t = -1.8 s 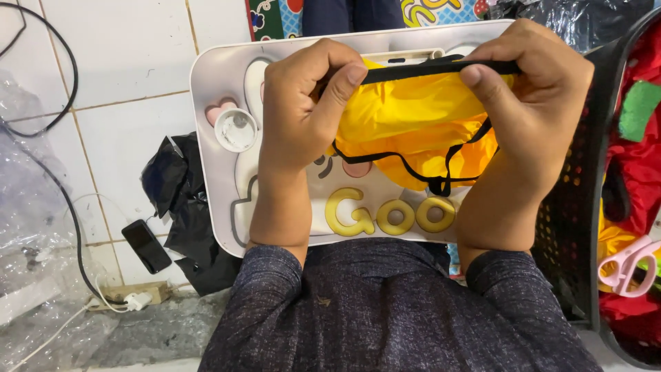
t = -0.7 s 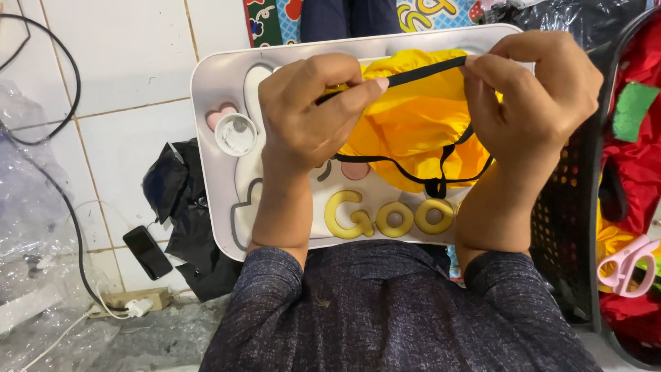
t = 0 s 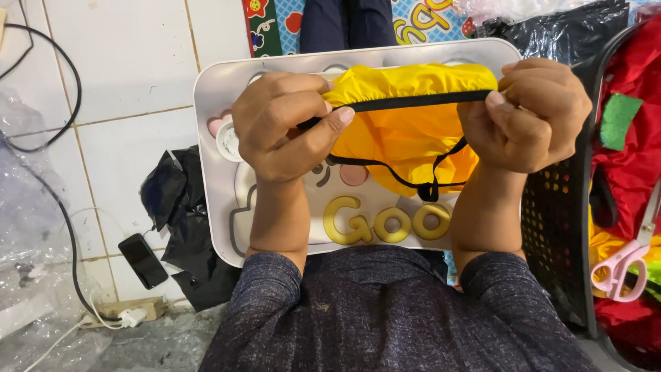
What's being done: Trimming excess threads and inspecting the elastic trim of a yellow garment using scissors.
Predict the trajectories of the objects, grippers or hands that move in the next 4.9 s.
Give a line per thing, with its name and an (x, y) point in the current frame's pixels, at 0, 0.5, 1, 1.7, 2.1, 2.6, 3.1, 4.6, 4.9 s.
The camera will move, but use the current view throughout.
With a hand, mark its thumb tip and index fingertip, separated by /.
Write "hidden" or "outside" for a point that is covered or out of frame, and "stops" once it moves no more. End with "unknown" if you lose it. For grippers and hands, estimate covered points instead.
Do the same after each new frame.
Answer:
left hand: (353, 102)/(337, 125) (380, 82)/(373, 97) (418, 99)/(417, 104) (397, 101)/(384, 119) (356, 86)/(353, 82) (363, 87)/(358, 108) (365, 87)/(358, 112) (348, 95)/(372, 83) (344, 91)/(372, 71)
right hand: (470, 72)/(498, 115) (484, 69)/(496, 104) (443, 86)/(459, 108) (423, 95)/(431, 104) (464, 94)/(480, 116) (431, 86)/(441, 100) (498, 71)/(502, 95) (477, 78)/(493, 59) (539, 71)/(557, 53)

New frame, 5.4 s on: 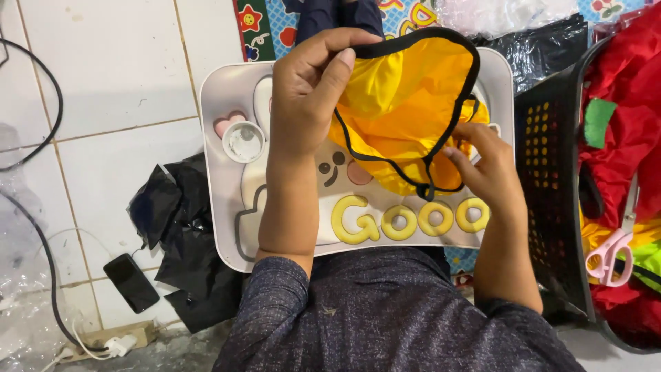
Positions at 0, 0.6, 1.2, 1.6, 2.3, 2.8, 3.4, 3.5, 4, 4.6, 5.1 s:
yellow garment with black elastic trim: (408, 112) (405, 131) (415, 120) (421, 116) (417, 118) (420, 121) (415, 119) (413, 114) (420, 108) (416, 111) (420, 88)
left hand: (351, 59)/(373, 42) (381, 80)/(382, 66) (383, 53)/(378, 61) (380, 51)/(378, 61) (375, 52)/(378, 72) (395, 68)/(390, 79) (404, 81)/(411, 69) (401, 77)/(405, 76) (393, 77)/(383, 95) (398, 73)/(395, 85) (357, 64)/(376, 53)
right hand: (446, 152)/(451, 132) (414, 77)/(428, 62) (442, 59)/(446, 57) (459, 60)/(462, 53) (445, 66)/(458, 62) (444, 68)/(454, 69) (418, 69)/(434, 75) (433, 57)/(447, 79) (464, 58)/(476, 89) (425, 71)/(435, 77) (491, 53)/(509, 53)

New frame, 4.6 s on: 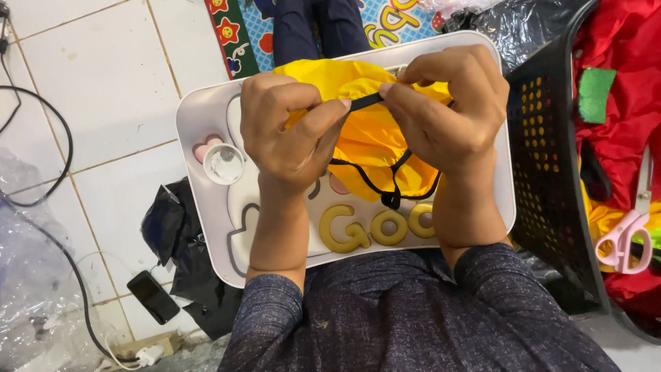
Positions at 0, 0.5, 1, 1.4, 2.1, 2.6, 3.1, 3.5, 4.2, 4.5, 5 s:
yellow garment with black elastic trim: (374, 128) (375, 104) (371, 124) (371, 125) (377, 126) (373, 128) (377, 120) (373, 118) (372, 116) stops
left hand: (350, 92)/(344, 108) (308, 87)/(318, 80) (291, 99)/(302, 101) (310, 97)/(318, 100) (362, 95)/(356, 88) (369, 97)/(362, 93) (363, 95)/(361, 99) (348, 101)/(342, 118) (347, 99)/(342, 117) (337, 99)/(332, 119) (342, 100)/(347, 100)
right hand: (380, 85)/(389, 91) (449, 57)/(464, 57) (470, 81)/(469, 76) (455, 78)/(455, 73) (418, 95)/(405, 67) (381, 86)/(395, 89) (405, 73)/(423, 93) (422, 78)/(439, 104) (427, 82)/(441, 113) (442, 76)/(457, 105) (416, 82)/(421, 78)

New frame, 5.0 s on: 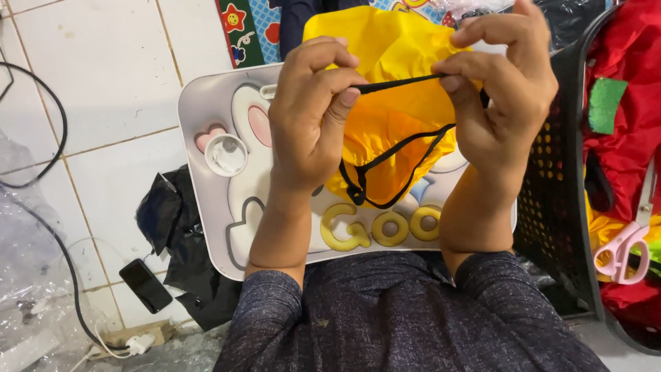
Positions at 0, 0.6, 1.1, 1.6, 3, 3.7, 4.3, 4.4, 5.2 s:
yellow garment with black elastic trim: (393, 105) (387, 126) (390, 128) (396, 124) (394, 137) (397, 142) (396, 137) (395, 136) (387, 128)
left hand: (361, 88)/(365, 89) (337, 89)/(355, 92) (361, 106)/(370, 107) (369, 97)/(370, 85) (373, 124)/(354, 126) (385, 119)/(390, 113) (370, 115)/(383, 94) (378, 107)/(390, 88) (365, 96)/(345, 111)
right hand: (434, 75)/(440, 72) (462, 89)/(454, 80) (440, 63)/(444, 53) (433, 86)/(441, 81) (430, 103)/(435, 98) (426, 80)/(424, 83) (433, 78)/(430, 84) (435, 76)/(434, 79) (444, 79)/(463, 107)

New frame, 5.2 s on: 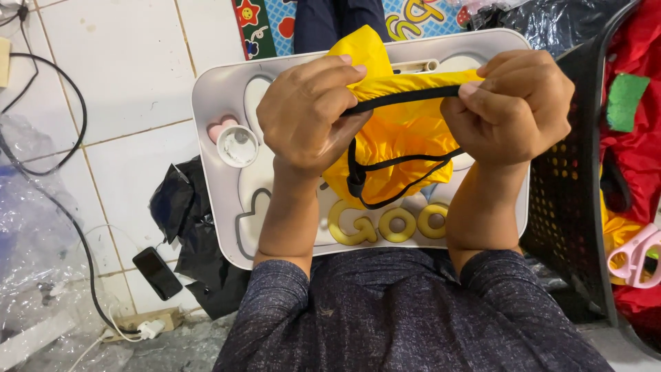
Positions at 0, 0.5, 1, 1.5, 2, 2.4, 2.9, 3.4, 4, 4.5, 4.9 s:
yellow garment with black elastic trim: (398, 122) (394, 116) (398, 113) (398, 112) (418, 113) (417, 118) (413, 114) (418, 95) (419, 102) (424, 98) (419, 96)
left hand: (376, 89)/(356, 103) (367, 91)/(359, 101) (347, 90)/(339, 116) (361, 80)/(362, 84) (385, 72)/(393, 76) (390, 71)/(398, 83) (396, 68)/(396, 54) (368, 31)/(361, 31) (378, 36)/(375, 33) (390, 41)/(391, 37) (390, 42)/(392, 38)
right hand: (458, 73)/(476, 101) (465, 74)/(488, 102) (471, 74)/(500, 101) (450, 63)/(448, 79) (494, 66)/(498, 53) (495, 73)/(492, 60) (477, 62)/(510, 37) (348, 247)/(326, 229) (343, 247)/(320, 237) (408, 209)/(411, 202) (517, 164)/(548, 146)

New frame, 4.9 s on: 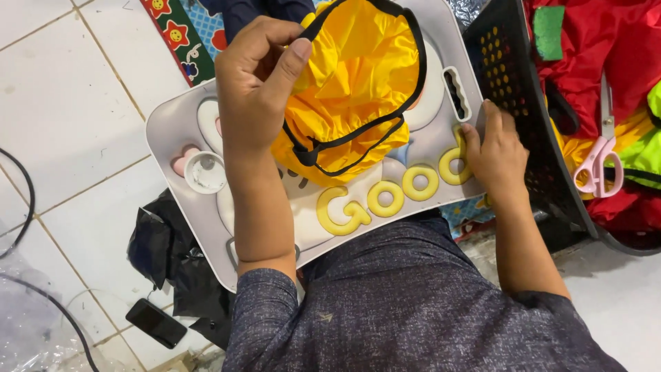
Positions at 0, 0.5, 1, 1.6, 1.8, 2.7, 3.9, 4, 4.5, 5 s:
yellow garment with black elastic trim: (349, 89) (353, 84) (344, 106) (327, 70) (327, 74) (325, 80) (318, 63) (321, 62) (319, 62) (314, 79)
left hand: (306, 46)/(308, 43) (314, 46)/(316, 39) (315, 61)/(323, 48) (252, 39)/(249, 21) (282, 52)/(285, 36) (267, 56)/(274, 54) (272, 65)/(272, 81) (269, 62)/(273, 77) (266, 57)/(265, 88) (283, 60)/(273, 55)
right hand: (467, 128)/(489, 104) (468, 127)/(491, 102) (331, 56)/(336, 44) outside/(381, 5) (359, 17)/(357, 17) (379, 11)/(381, 7) (392, 7)/(401, 27) (385, 9)/(401, 26) (389, 4)/(398, 25) (351, 33)/(362, 23)

